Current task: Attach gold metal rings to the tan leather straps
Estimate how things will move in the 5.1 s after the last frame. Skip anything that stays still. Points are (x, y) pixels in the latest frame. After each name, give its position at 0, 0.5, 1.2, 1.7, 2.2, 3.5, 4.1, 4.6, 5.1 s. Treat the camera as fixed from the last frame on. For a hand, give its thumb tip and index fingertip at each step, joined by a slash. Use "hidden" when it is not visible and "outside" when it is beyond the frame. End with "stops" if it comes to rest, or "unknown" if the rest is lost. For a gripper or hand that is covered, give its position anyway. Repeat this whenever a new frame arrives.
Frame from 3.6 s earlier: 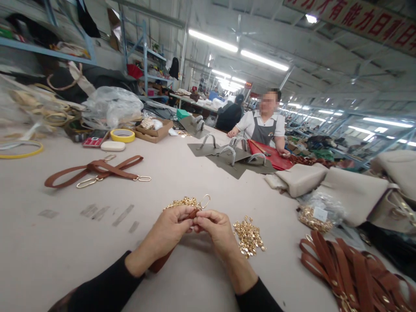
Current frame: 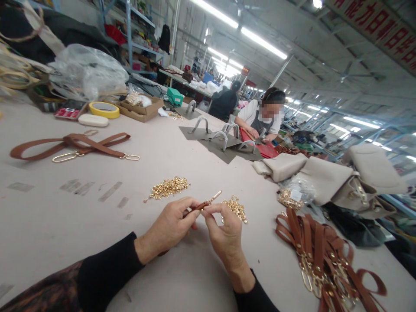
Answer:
tan leather loop strap with gold clasp: (190, 211) (193, 209) (192, 211) (201, 211) (309, 224) hidden hidden hidden hidden
tan leather loop strap with gold clasp: (104, 144) (104, 144) (104, 144) (104, 144) (101, 143) (136, 165) (55, 130) (163, 207) (193, 229)
wide tan leather strap with gold ring: (101, 149) (101, 149) (101, 149) (101, 149) (98, 149) (137, 183) (65, 197) stops
left hand: (203, 211)/(207, 211) (207, 212)/(206, 214) (202, 211)/(199, 220) (205, 209)/(211, 219) (116, 155)/(121, 156) (143, 146)/(142, 151) (34, 80)/(26, 68) (187, 187)/(190, 179) (214, 215)/(221, 211)
right hand: (209, 212)/(205, 214) (204, 211)/(210, 207) (198, 213)/(190, 218) (200, 212)/(192, 209) (329, 231)/(323, 227) (166, 205)/(159, 207) (168, 211)/(163, 212) (188, 208)/(188, 211) (215, 214)/(212, 213)

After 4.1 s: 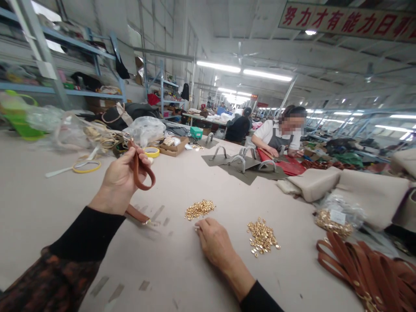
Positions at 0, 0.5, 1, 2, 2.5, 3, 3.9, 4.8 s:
tan leather loop strap with gold clasp: (140, 172) (199, 220) (229, 238) (217, 239) (222, 237) (222, 233) (221, 225) (227, 224)
left hand: (137, 148)/(138, 145) (215, 204)/(217, 198) (240, 230)/(247, 227) (227, 223)/(228, 220) (231, 229)/(229, 228) unknown
right hand: (201, 229)/(197, 230) (217, 224)/(218, 227) (241, 228)/(238, 229) (261, 230)/(261, 224) (256, 239)/(249, 230) (256, 239)/(248, 231) (240, 232)/(236, 238) (237, 230)/(237, 223)

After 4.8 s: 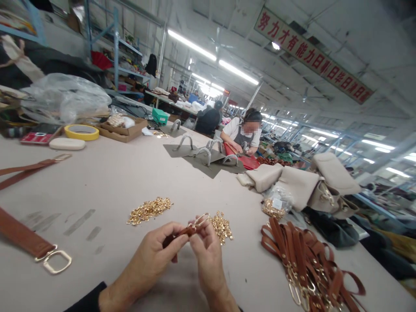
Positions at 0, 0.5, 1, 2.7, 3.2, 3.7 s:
tan leather loop strap with gold clasp: (176, 237) (175, 240) (188, 255) hidden hidden hidden
olive leather bag panel with wrapped handle: (204, 164) (204, 164) (204, 164) (201, 161) (194, 163) (183, 154)
left hand: (189, 235)/(191, 238) (188, 238)/(189, 242) (181, 228)/(178, 212) unknown
right hand: (190, 235)/(192, 226) (184, 240)/(172, 239) (206, 226)/(200, 228) (206, 163)/(209, 161) (198, 162)/(199, 162) (190, 150)/(194, 155)

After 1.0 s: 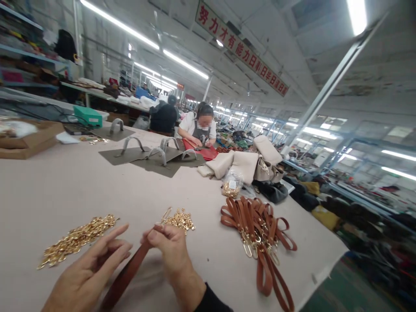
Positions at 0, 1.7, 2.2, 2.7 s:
olive leather bag panel with wrapped handle: (158, 164) (154, 163) (144, 167) (113, 161)
right hand: (150, 231)/(146, 235) (160, 164)/(164, 161) (150, 165)/(153, 164) (123, 154)/(132, 158)

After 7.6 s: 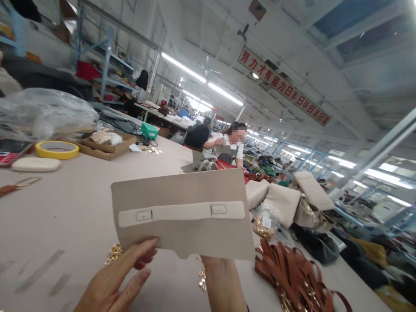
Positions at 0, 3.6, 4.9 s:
olive leather bag panel with wrapped handle: (182, 214) (143, 289) (145, 300)
left hand: (144, 269)/(154, 243) (125, 263)/(140, 237) (140, 243)/(146, 234)
right hand: (204, 256)/(189, 235) (192, 212)/(190, 218) (174, 227)/(168, 229)

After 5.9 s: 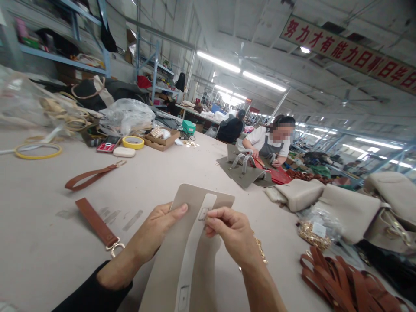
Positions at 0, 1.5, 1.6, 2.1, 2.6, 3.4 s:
olive leather bag panel with wrapped handle: (188, 260) (212, 239) (212, 236) (206, 220) (211, 243) (212, 251)
left hand: (191, 206)/(198, 214) (199, 255)/(225, 234) (196, 249)/(223, 228) (199, 233)/(216, 216) (212, 226)/(213, 189) (212, 233)/(217, 227)
right hand: (207, 217)/(206, 218) (231, 217)/(231, 200) (223, 218)/(232, 195) (217, 217)/(213, 194) (240, 218)/(223, 214) (229, 213)/(221, 210)

